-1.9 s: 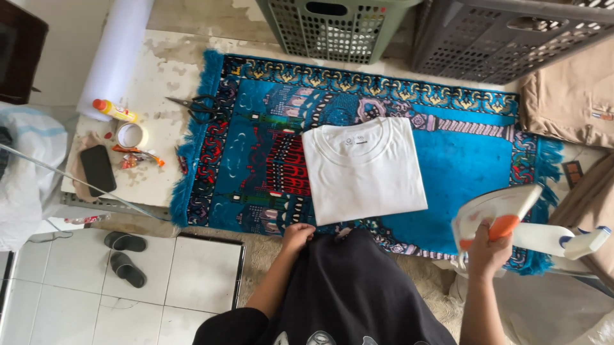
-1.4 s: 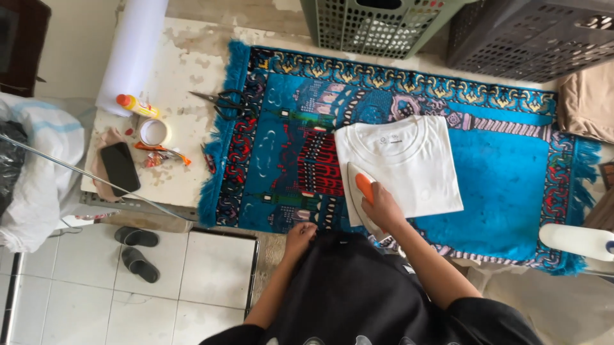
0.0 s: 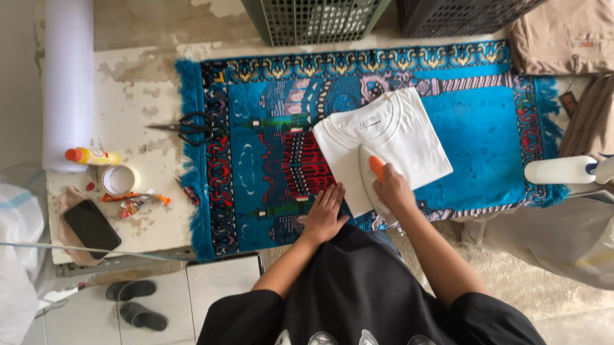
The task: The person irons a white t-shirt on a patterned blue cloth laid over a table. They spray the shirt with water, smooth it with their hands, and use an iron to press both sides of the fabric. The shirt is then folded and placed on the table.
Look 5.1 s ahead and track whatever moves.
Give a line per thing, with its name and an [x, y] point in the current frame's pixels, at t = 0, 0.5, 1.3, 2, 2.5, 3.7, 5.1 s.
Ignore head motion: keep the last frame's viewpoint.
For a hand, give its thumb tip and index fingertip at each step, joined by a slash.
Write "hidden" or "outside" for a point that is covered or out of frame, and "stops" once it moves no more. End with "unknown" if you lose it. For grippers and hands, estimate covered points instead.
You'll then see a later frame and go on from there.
white and orange iron: [377, 179] [375, 192] [382, 190] [456, 174] [456, 170] [447, 180] [443, 131]
left hand: [349, 215]/[343, 187] [349, 218]/[343, 188] [347, 217]/[343, 188] [355, 209]/[347, 186] [382, 207]/[378, 181] [374, 207]/[360, 184] [375, 206]/[361, 183]
right hand: [376, 182]/[384, 172] [377, 196]/[385, 185] [382, 196]/[391, 188] [459, 176]/[467, 164] [461, 169]/[469, 161] [453, 182]/[457, 175] [447, 130]/[449, 119]

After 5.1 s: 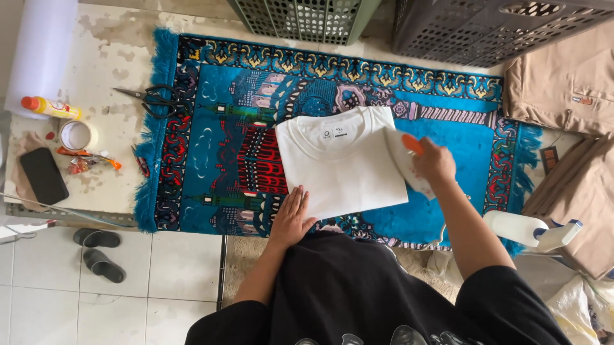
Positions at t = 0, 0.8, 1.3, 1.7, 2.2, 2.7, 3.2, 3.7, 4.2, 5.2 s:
white and orange iron: [410, 157] [403, 130] [404, 128] [461, 172] [461, 179] stops
folded white t-shirt: [341, 163] [341, 163] [341, 163] [341, 163] [344, 161] [336, 184] [330, 209] [330, 213] [271, 206] [170, 54]
left hand: [318, 217]/[309, 191] [317, 218]/[308, 191] [316, 216]/[304, 190] [301, 182]/[284, 182] [310, 184]/[295, 178] [295, 200]/[291, 177] [288, 193]/[294, 195] [290, 200]/[289, 185] [232, 197]/[231, 185] [114, 59]/[98, 57]
right hand: [413, 157]/[418, 147] [405, 125]/[413, 117] [409, 125]/[417, 118] [460, 181]/[473, 179] [401, 187]/[417, 188] [388, 215]/[392, 211] [373, 209]/[384, 215] [369, 218]/[373, 216] [318, 200]/[323, 195] [247, 74]/[264, 66]

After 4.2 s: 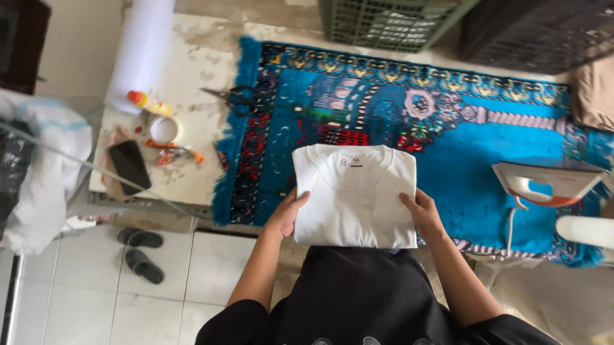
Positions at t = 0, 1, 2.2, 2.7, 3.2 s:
folded white t-shirt: [355, 196] [261, 55] [279, 64] stops
left hand: [313, 188]/[305, 179] [206, 59]/[189, 58] [337, 206]/[331, 184] [343, 209]/[332, 188] [344, 210]/[333, 188]
right hand: [398, 193]/[399, 189] [325, 75]/[339, 69] [433, 227]/[453, 204] stops

